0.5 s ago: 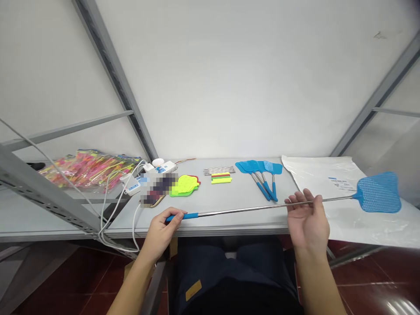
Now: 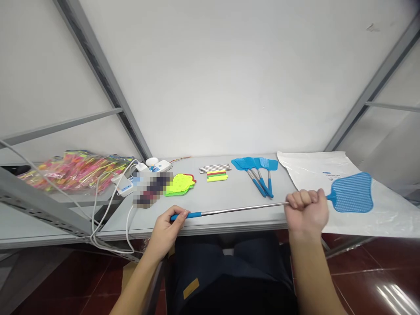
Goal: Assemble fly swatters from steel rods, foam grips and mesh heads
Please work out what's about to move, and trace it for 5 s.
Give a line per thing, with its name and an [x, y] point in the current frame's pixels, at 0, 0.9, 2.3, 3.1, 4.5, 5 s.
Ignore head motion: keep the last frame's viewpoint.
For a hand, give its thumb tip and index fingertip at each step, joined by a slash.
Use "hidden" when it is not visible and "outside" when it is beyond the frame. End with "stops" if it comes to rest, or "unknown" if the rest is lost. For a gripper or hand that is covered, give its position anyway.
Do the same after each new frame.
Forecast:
blue telescopic fly swatter: [272, 206] [254, 209] [213, 189] [242, 204] [264, 169] [260, 171]
left hand: [185, 213]/[185, 218] [212, 221]/[216, 221] [188, 210]/[188, 222] [213, 220]/[217, 231] [252, 189]/[254, 180] [261, 186]/[262, 179]
right hand: [320, 190]/[318, 205] [247, 200]/[232, 196] [277, 189]/[261, 182] [255, 191]/[257, 192] [266, 175]/[266, 172] [264, 178]/[266, 180]

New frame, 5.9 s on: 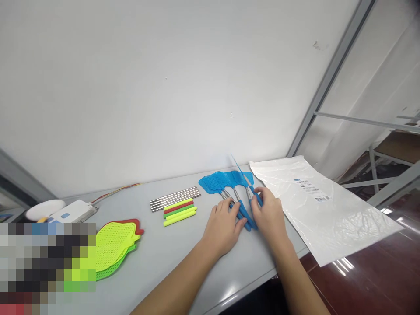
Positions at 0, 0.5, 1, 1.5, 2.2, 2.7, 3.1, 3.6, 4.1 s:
blue telescopic fly swatter: [248, 182] [249, 194] [250, 194] [248, 193] [242, 190] [239, 194] [237, 194] [233, 196] [233, 196]
blue telescopic fly swatter: [247, 192] [241, 193] [242, 193] [241, 193] [238, 193] [235, 193] [234, 194] hidden hidden
neon yellow foam grip: [180, 219] [180, 219] [180, 219] [180, 219] [180, 219] [180, 219] [180, 219] [186, 221] [188, 227]
left hand: [245, 219]/[243, 205] [246, 221]/[242, 205] [250, 226]/[243, 206] [250, 227]/[242, 206] [253, 235]/[245, 206] [253, 230]/[244, 205] [250, 227]/[241, 206] [185, 238]/[181, 234] [176, 240]/[173, 238]
right hand: [256, 196]/[254, 192] [255, 203]/[250, 204] [253, 206]/[253, 205] [247, 200]/[250, 207] [248, 196]/[250, 204] [244, 200]/[246, 205] [246, 198]/[248, 204] [198, 197]/[203, 203] [166, 200]/[169, 203]

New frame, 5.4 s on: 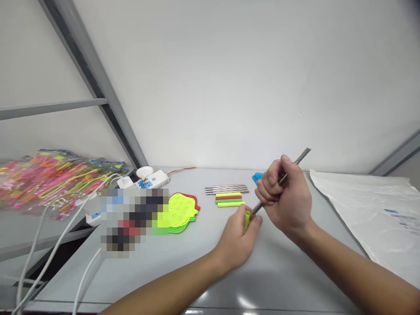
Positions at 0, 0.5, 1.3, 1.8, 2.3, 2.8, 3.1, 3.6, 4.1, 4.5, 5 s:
blue telescopic fly swatter: [290, 200] [290, 200] [290, 200] [290, 200] [290, 200] [290, 200] [290, 200] [291, 200] [293, 199] [295, 199] [299, 199]
neon yellow foam grip: [246, 222] [247, 225] [248, 223] [250, 226] [248, 226] [246, 225] [248, 222] [268, 228] [287, 225] [288, 227] [283, 222]
telescopic steel rod: [280, 182] [267, 184] [253, 195] [255, 205] [254, 206] [254, 206] [253, 206] [296, 224] [314, 232] [316, 235] [310, 230]
left hand: [259, 217]/[254, 224] [258, 219]/[253, 229] [259, 218]/[253, 231] [262, 222]/[261, 234] [260, 225]/[264, 231] [258, 222]/[262, 225] [261, 219]/[253, 233] [285, 229]/[284, 239] [294, 228]/[302, 221] [294, 229]/[304, 220] [292, 226]/[294, 219]
right hand: [283, 156]/[279, 184] [261, 166]/[262, 194] [246, 184]/[240, 186] [243, 185]/[250, 208] [243, 186]/[247, 208] [243, 191]/[242, 209] [254, 187]/[249, 187] [293, 204]/[296, 205] [295, 203]/[297, 204] [296, 202]/[298, 201] [301, 210]/[304, 214]

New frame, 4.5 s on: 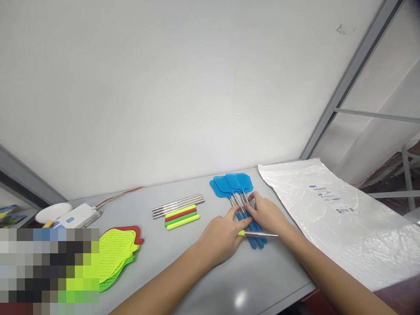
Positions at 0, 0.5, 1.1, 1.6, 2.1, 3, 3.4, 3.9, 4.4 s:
neon yellow foam grip: [240, 233] [236, 228] [239, 228] [239, 229] [239, 230] [236, 229] [232, 241] [250, 218] [256, 208]
telescopic steel rod: [261, 234] [257, 230] [258, 232] [258, 233] [258, 234] [255, 230] [252, 243] [270, 220] [276, 215]
left hand: [245, 234]/[253, 220] [243, 230]/[245, 222] [243, 229]/[247, 218] [243, 229]/[247, 219] [243, 230]/[246, 222] [244, 231]/[247, 218] [232, 241]/[234, 235] [248, 219]/[255, 217] [251, 207]/[253, 212]
right hand: [247, 203]/[250, 201] [251, 210]/[254, 212] [258, 207]/[259, 204] [253, 207]/[259, 212] [253, 203]/[258, 213] [252, 202]/[256, 210] [252, 204]/[256, 210] [261, 216]/[266, 223] [261, 213]/[269, 224]

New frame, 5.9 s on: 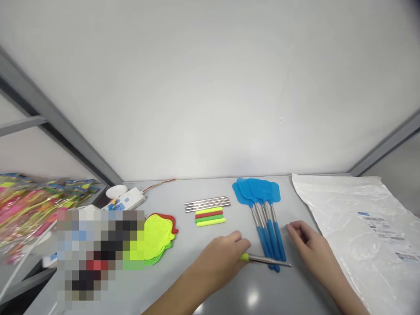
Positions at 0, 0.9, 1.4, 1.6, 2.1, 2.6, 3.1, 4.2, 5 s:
neon yellow foam grip: [243, 257] [155, 297] outside outside hidden hidden hidden hidden outside
telescopic steel rod: [268, 261] [157, 250] [130, 268] [129, 271] [212, 259] [232, 256] [236, 255] [234, 243] [231, 267]
neon yellow mesh swatter head: [154, 236] [154, 236] [155, 243] [155, 245] [249, 219] [270, 219] [273, 223] [275, 221] [258, 222]
left hand: [249, 258]/[248, 256] [154, 265]/[169, 268] [131, 286]/[147, 293] [129, 286]/[146, 292] [206, 276]/[216, 279] [227, 270]/[233, 255] [228, 271]/[235, 259] [224, 253]/[224, 257] [237, 259]/[241, 281]
right hand: [287, 227]/[288, 233] [170, 237]/[174, 240] [167, 256]/[163, 251] [172, 254]/[167, 250] [242, 234]/[237, 244] [264, 235]/[266, 264] [267, 239]/[268, 262] [262, 236]/[266, 251] [240, 243]/[240, 255]

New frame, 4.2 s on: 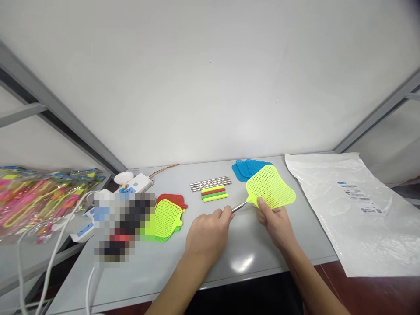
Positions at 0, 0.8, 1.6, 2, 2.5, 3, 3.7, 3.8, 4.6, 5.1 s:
neon yellow foam grip: hidden [220, 260] [206, 240] [200, 232] [192, 235] [173, 239] [182, 241] [186, 240] [191, 237] [206, 227]
telescopic steel rod: [237, 208] [236, 224] [279, 194] [288, 190] [294, 174] [285, 184] [262, 198] [265, 197] [233, 207] [228, 212]
neon yellow mesh swatter head: [270, 188] [256, 191] [363, 144] [382, 143] [369, 109] [358, 130] [335, 158] [337, 157] [283, 168] [264, 182]
left hand: [229, 216]/[229, 220] [240, 218]/[244, 233] [219, 233]/[212, 249] [213, 227]/[207, 242] [201, 233]/[196, 249] [184, 234]/[184, 243] [194, 237]/[197, 240] [197, 235]/[200, 240] [201, 231]/[204, 237] [216, 220]/[218, 229]
right hand: [260, 199]/[262, 211] [242, 206]/[242, 216] [304, 170]/[298, 179] [266, 195]/[257, 204] [293, 169]/[286, 180] [287, 176]/[277, 180] [294, 172]/[285, 174] [295, 172]/[288, 176] [287, 169]/[286, 159] [271, 182]/[266, 170]

